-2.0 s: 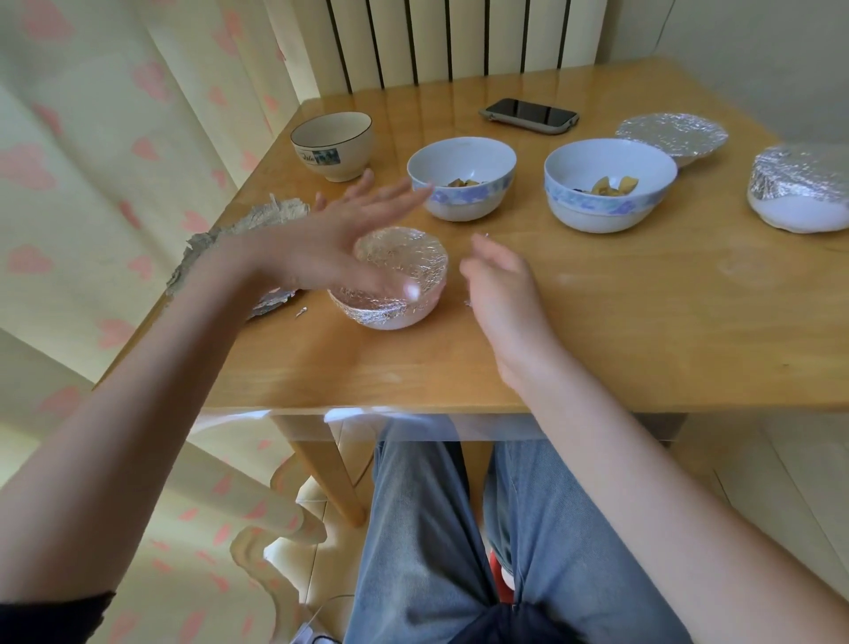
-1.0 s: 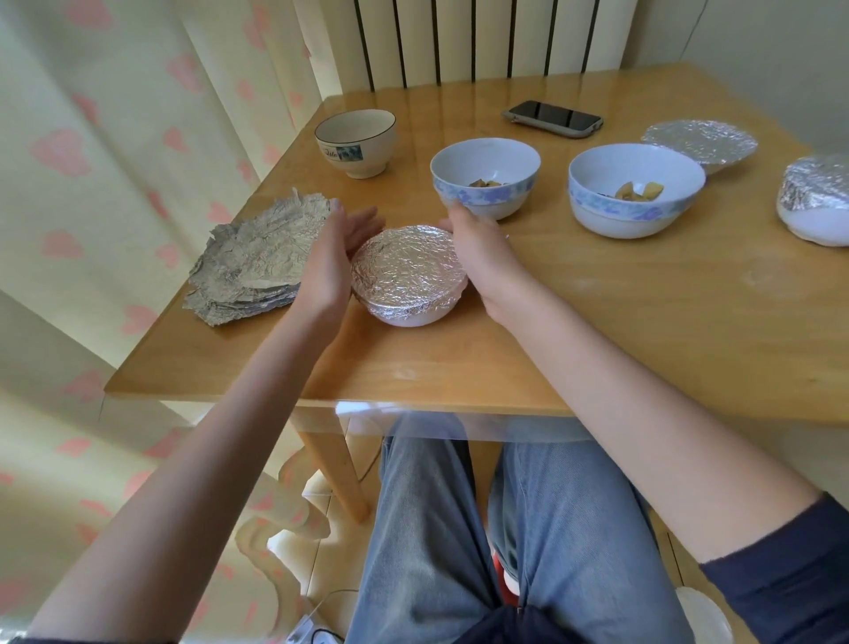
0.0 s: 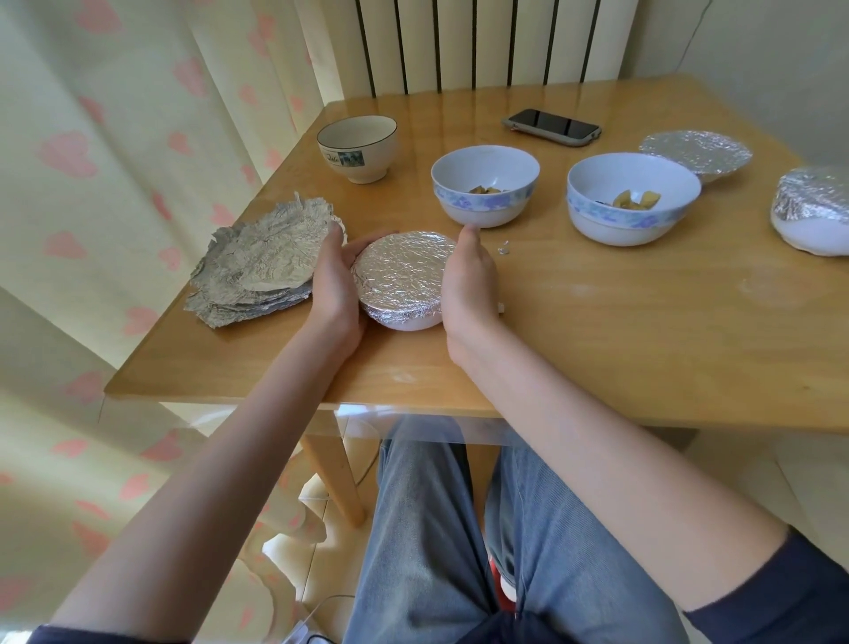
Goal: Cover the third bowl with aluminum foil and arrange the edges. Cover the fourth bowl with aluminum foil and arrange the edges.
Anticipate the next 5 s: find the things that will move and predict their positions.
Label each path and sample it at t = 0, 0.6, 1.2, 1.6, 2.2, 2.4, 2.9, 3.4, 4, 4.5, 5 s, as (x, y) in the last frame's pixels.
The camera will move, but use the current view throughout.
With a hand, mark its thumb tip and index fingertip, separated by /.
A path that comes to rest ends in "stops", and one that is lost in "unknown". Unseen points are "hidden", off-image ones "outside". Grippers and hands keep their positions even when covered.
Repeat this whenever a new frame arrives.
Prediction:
small foil-covered bowl: (405, 280) (409, 281) (459, 80) (482, 120) (478, 126) stops
white bowl with dark rim: (358, 149) (358, 149) (358, 149) (358, 149) (358, 149) (359, 146) (363, 150) (385, 187) (450, 250) stops
small round foil sheet: hidden hidden hidden hidden hidden hidden hidden hidden hidden (271, 224) (225, 207)
left hand: (338, 220)/(400, 239) (312, 262)/(382, 262) (358, 61)/(419, 85) (416, 97)/(455, 125) (380, 142)/(382, 125) (362, 162)/(359, 146) (354, 149)/(356, 152) (365, 227)/(362, 230) (406, 290)/(365, 195) (312, 262)/(314, 263) (172, 237)/(185, 243)
right hand: (473, 226)/(446, 238) (505, 255)/(472, 271) (536, 17)/(500, 90) (534, 78)/(516, 131) (509, 56)/(499, 49) (458, 91)/(442, 81) (489, 175)/(468, 157) (455, 165)/(452, 146) (488, 237)/(483, 209) (502, 235)/(499, 213) (507, 233)/(505, 212)

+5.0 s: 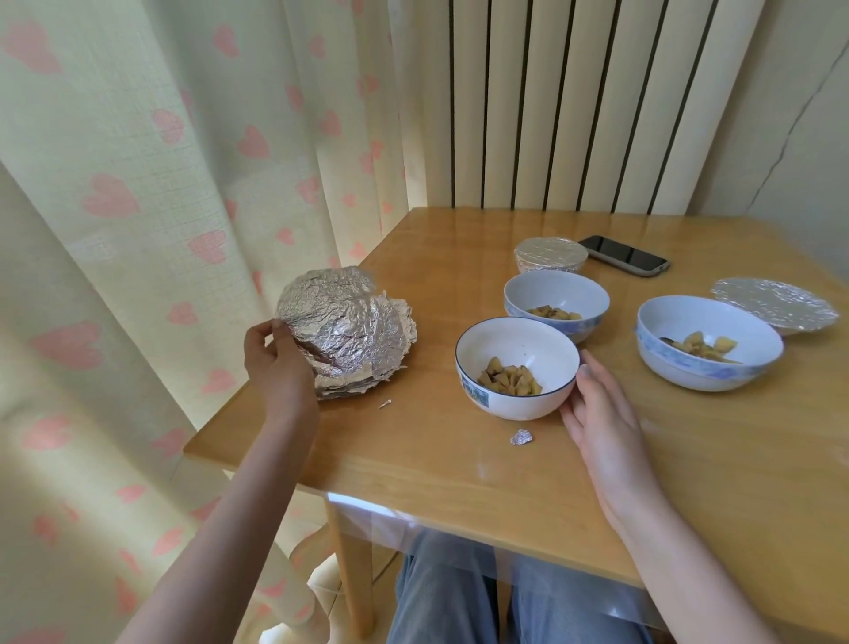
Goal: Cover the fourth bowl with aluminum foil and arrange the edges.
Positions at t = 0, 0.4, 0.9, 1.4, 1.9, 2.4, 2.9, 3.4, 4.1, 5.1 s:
small round foil sheet: (332, 313) (410, 300) (467, 313) stops
large round foil sheet: hidden (328, 350) (328, 350) (342, 330) (321, 298) (502, 341) (514, 368) (529, 361) (528, 361) (540, 409)
left hand: (274, 322)/(283, 327) (360, 295)/(360, 293) (396, 327)/(376, 315) (355, 323)/(348, 359) (258, 274)/(280, 299) (430, 290)/(434, 319) (454, 316)/(447, 328) (566, 390)/(518, 292) (558, 418)/(516, 307) (579, 383)/(518, 281)
right hand: (577, 365)/(575, 341) (575, 368)/(574, 341) (572, 374)/(570, 343) (573, 373)/(572, 344) (575, 372)/(582, 339) (538, 265)/(556, 253) (562, 311)/(542, 313) (575, 313)/(554, 310) (571, 333)/(553, 307) (605, 319)/(595, 289)

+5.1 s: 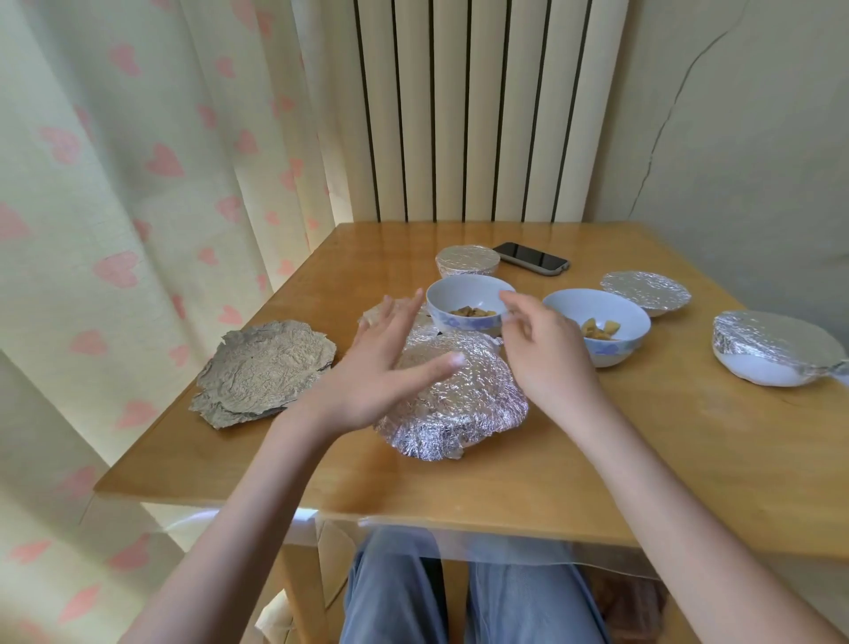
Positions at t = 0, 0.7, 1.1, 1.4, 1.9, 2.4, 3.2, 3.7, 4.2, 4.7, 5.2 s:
large round foil sheet: (455, 392) (453, 387) (454, 389) (456, 389) (448, 393) (452, 393) (454, 389) (439, 392) (441, 392) (458, 374) (463, 378)
left hand: (481, 363)/(430, 281) (491, 433)/(459, 326) (490, 432)/(458, 326) (499, 448)/(459, 308) (402, 332)/(437, 346) (399, 312)/(413, 316) (456, 450)/(443, 320) (441, 308)/(442, 292) (422, 290)/(446, 319) (398, 335)/(433, 347) (367, 323)/(381, 307)
right hand: (507, 310)/(498, 285) (468, 332)/(460, 331) (488, 336)/(484, 363) (485, 336)/(490, 374) (460, 330)/(474, 364) (479, 311)/(476, 344) (488, 334)/(477, 373) (498, 350)/(521, 333) (509, 355)/(508, 352) (511, 310)/(476, 341) (545, 298)/(488, 333)

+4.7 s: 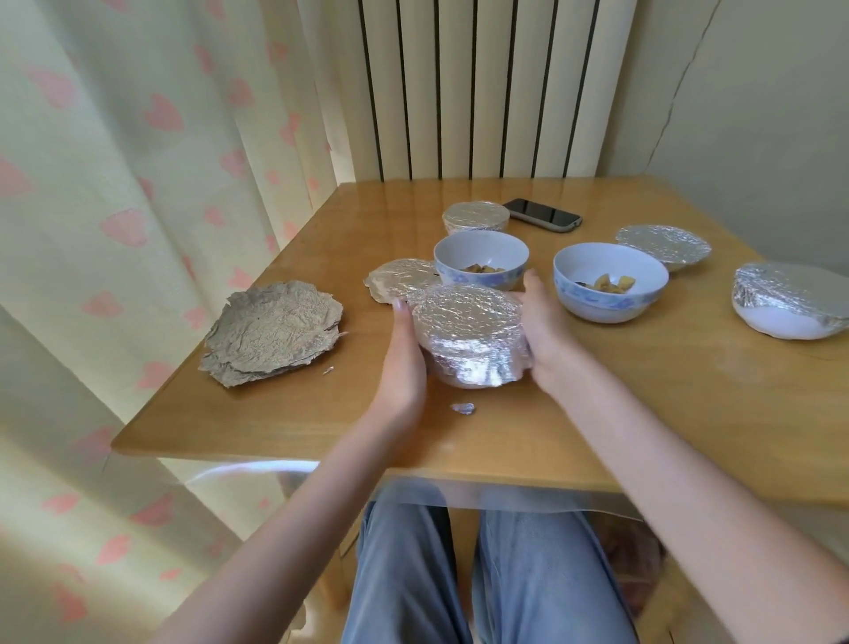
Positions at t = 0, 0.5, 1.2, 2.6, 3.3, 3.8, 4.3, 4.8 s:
white bowl with dark rim: (470, 352) (473, 356) (476, 348) (462, 360) (468, 353) (454, 359) (457, 361) (472, 349)
large round foil sheet: (468, 331) (473, 334) (480, 333) (461, 342) (470, 339) (454, 343) (456, 344) (473, 333)
left hand: (406, 290)/(442, 304) (374, 276)/(388, 261) (498, 391)/(484, 277) (433, 280)/(409, 243) (484, 392)/(456, 275) (440, 252)/(462, 265) (366, 257)/(422, 275) (400, 293)/(431, 289)
right hand: (523, 264)/(486, 297) (560, 249)/(499, 288) (517, 274)/(486, 283) (559, 266)/(523, 274) (526, 306)/(487, 292) (493, 266)/(464, 282) (546, 302)/(524, 300) (513, 252)/(481, 294)

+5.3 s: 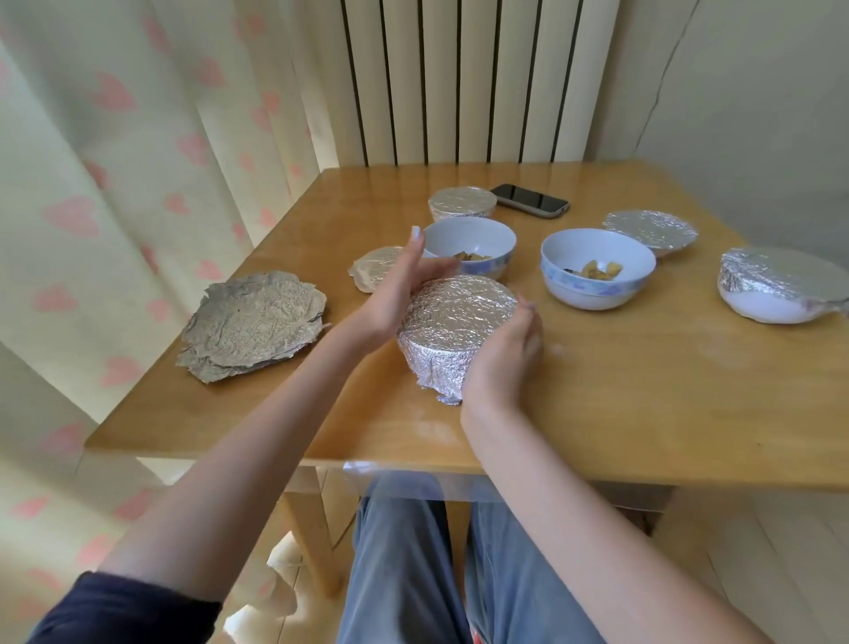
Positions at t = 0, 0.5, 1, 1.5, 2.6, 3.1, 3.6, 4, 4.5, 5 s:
white bowl with dark rim: (456, 343) (450, 338) (448, 333) (446, 332) (436, 332) (434, 330) (434, 329) (433, 330) (434, 327) (428, 323)
large round foil sheet: (455, 325) (449, 321) (449, 315) (446, 318) (437, 318) (435, 317) (434, 315) (436, 321) (440, 319) (436, 313)
left hand: (407, 229)/(455, 265) (374, 237)/(421, 275) (417, 227)/(452, 281) (404, 234)/(446, 266) (375, 238)/(437, 275) (392, 235)/(444, 272) (415, 251)/(427, 242) (456, 375)/(511, 292) (462, 367)/(496, 301) (457, 375)/(486, 247)
right hand: (522, 303)/(504, 282) (524, 265)/(464, 288) (516, 298)/(474, 305) (484, 244)/(451, 260) (507, 286)/(459, 281) (508, 269)/(455, 277) (528, 276)/(497, 279) (493, 353)/(494, 314) (486, 362)/(492, 320) (454, 373)/(488, 333)

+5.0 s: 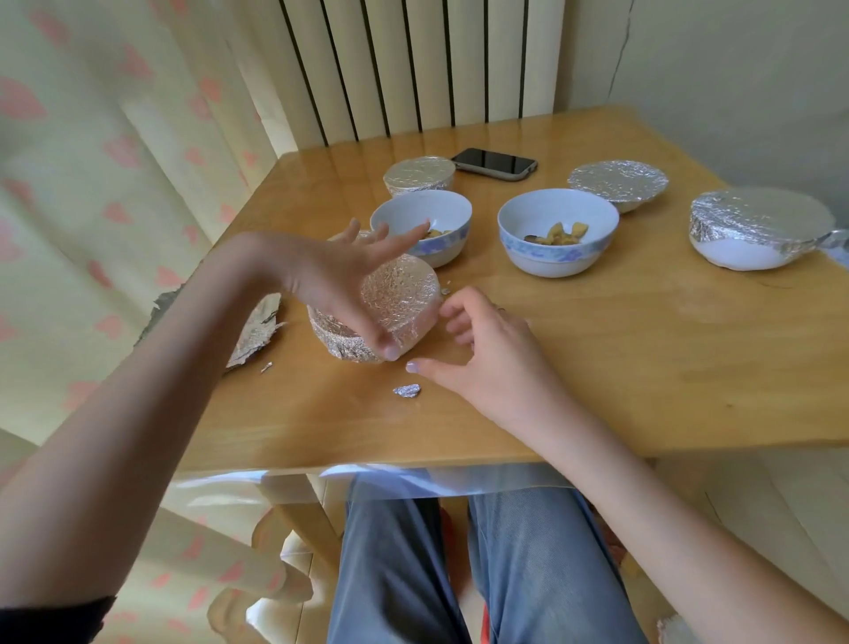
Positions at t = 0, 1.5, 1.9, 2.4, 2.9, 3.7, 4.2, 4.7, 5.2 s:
left hand: (404, 367)/(430, 224) (392, 360)/(435, 258) (419, 372)/(424, 223) (370, 368)/(447, 281) (375, 367)/(446, 276) (406, 365)/(421, 253) (365, 374)/(439, 277) (366, 374)/(438, 280) (368, 372)/(433, 275)
right hand: (405, 364)/(439, 316) (409, 312)/(438, 300) (433, 368)/(447, 339) (387, 343)/(423, 331) (401, 333)/(431, 321) (418, 357)/(441, 334) (394, 340)/(423, 330) (401, 339)/(445, 319) (397, 321)/(443, 310)

